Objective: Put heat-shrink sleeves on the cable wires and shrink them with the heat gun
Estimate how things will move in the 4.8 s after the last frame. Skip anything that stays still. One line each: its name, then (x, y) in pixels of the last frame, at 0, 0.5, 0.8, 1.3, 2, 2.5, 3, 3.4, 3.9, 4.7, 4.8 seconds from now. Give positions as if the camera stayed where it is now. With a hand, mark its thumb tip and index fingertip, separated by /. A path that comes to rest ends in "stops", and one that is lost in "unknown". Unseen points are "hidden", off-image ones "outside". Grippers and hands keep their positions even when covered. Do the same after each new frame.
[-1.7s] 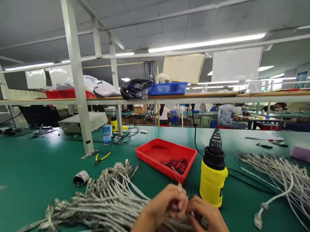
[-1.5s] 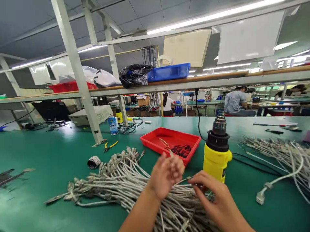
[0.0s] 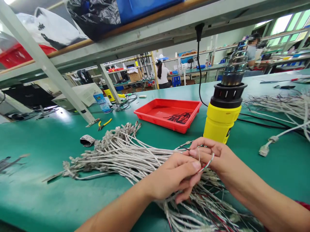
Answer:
grey cable with stripped coloured wires: (200, 170) (207, 181) (210, 183) (207, 175) (203, 168) (199, 161) stops
black heat-shrink sleeve: (186, 150) (203, 132) (200, 141) (207, 136) (207, 135) (204, 135) (208, 134) (206, 135) (204, 135) stops
left hand: (206, 162)/(190, 183) (206, 181)/(209, 180) (212, 185)/(219, 175) (206, 169)/(220, 158) (204, 160)/(214, 145) (202, 158)/(217, 148) (204, 159)/(217, 144) (203, 157)/(220, 149) (203, 156)/(214, 148) (202, 156)/(212, 142) (202, 156)/(212, 144)
right hand: (187, 151)/(185, 147) (199, 134)/(198, 138) (200, 139)/(199, 142) (206, 135)/(202, 138) (206, 135)/(204, 136) (203, 138)/(202, 136) (206, 135)/(204, 135) (204, 136)/(203, 135) (201, 138)/(202, 137) stops

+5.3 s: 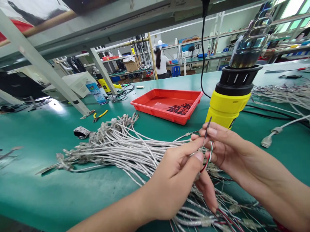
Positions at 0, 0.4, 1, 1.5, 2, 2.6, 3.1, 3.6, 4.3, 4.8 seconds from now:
grey cable with stripped coloured wires: (203, 157) (203, 156) (203, 156) (207, 162) (211, 163) (209, 162) (207, 159) (200, 149) (204, 157) (197, 152)
black heat-shrink sleeve: (208, 126) (208, 127) (208, 126) (212, 132) (211, 138) (209, 133) (208, 137) (207, 140) (226, 153) hidden
left hand: (206, 153)/(218, 138) (206, 150)/(219, 139) (205, 150)/(219, 143) (210, 156)/(230, 161) (215, 158)/(233, 174) (211, 153)/(222, 167) (211, 153)/(218, 159) (201, 148)/(201, 156) (211, 161)/(201, 165) (194, 152)/(192, 157)
right hand: (206, 127)/(204, 126) (204, 128)/(204, 127) (204, 131)/(203, 127) (208, 136)/(205, 136) (205, 146)/(212, 151) (202, 142)/(203, 144) (203, 136)/(205, 136) (198, 139)/(208, 147) (204, 161)/(222, 174) (194, 159)/(208, 169)

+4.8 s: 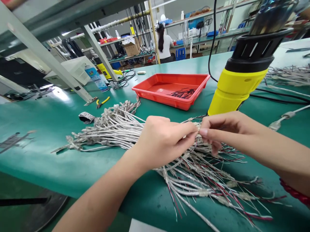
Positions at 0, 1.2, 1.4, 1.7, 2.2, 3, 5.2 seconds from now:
grey cable with stripped coloured wires: (199, 131) (198, 130) (199, 132) (202, 131) (201, 129) (199, 125) (167, 122)
black heat-shrink sleeve: hidden (213, 105) (213, 107) (213, 105) (222, 110) (219, 109) hidden
left hand: (195, 131)/(193, 137) (199, 127)/(199, 133) (203, 128)/(203, 131) (209, 130)/(203, 132) (210, 128)/(198, 130) (209, 129)/(199, 128) (151, 83)/(192, 128)
right hand: (194, 137)/(209, 147) (203, 111)/(200, 112) (204, 112)/(200, 113) (202, 113)/(202, 109) (206, 120)/(207, 116) (205, 121)/(206, 123) (182, 198)/(184, 215)

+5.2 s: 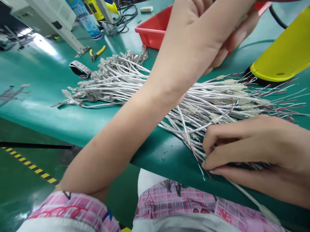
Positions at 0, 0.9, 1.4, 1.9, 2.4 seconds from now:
right hand: (211, 161)/(211, 177) (215, 150)/(228, 153) (215, 139)/(225, 122) (225, 145)/(227, 128) (218, 156)/(226, 152)

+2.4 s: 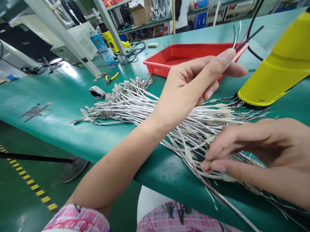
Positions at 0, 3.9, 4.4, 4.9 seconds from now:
grey cable with stripped coloured wires: (235, 54) (236, 105) (238, 100) (242, 84)
black heat-shrink sleeve: (251, 37) (263, 85) (261, 85) (258, 64)
left hand: (242, 48)/(251, 83) (259, 82)/(241, 108) (239, 102)/(242, 111) (243, 86)/(249, 99)

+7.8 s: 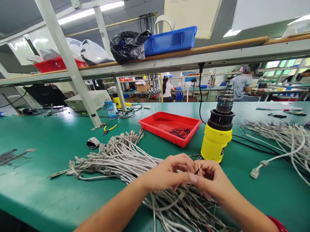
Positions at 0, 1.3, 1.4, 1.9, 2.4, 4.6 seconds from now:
grey cable with stripped coloured wires: (197, 174) (191, 161) (189, 160) (180, 157) (188, 165) (193, 168)
black heat-shrink sleeve: hidden (199, 155) (196, 155) (184, 141) hidden hidden
left hand: (201, 180)/(191, 177) (193, 163)/(191, 162) (191, 160)/(189, 160) (186, 151)/(191, 156) (195, 158)/(184, 175) (190, 170)/(187, 183)
right hand: (185, 181)/(200, 184) (193, 156)/(196, 161) (194, 158)/(196, 161) (190, 170)/(183, 163) (198, 149)/(192, 146) unknown

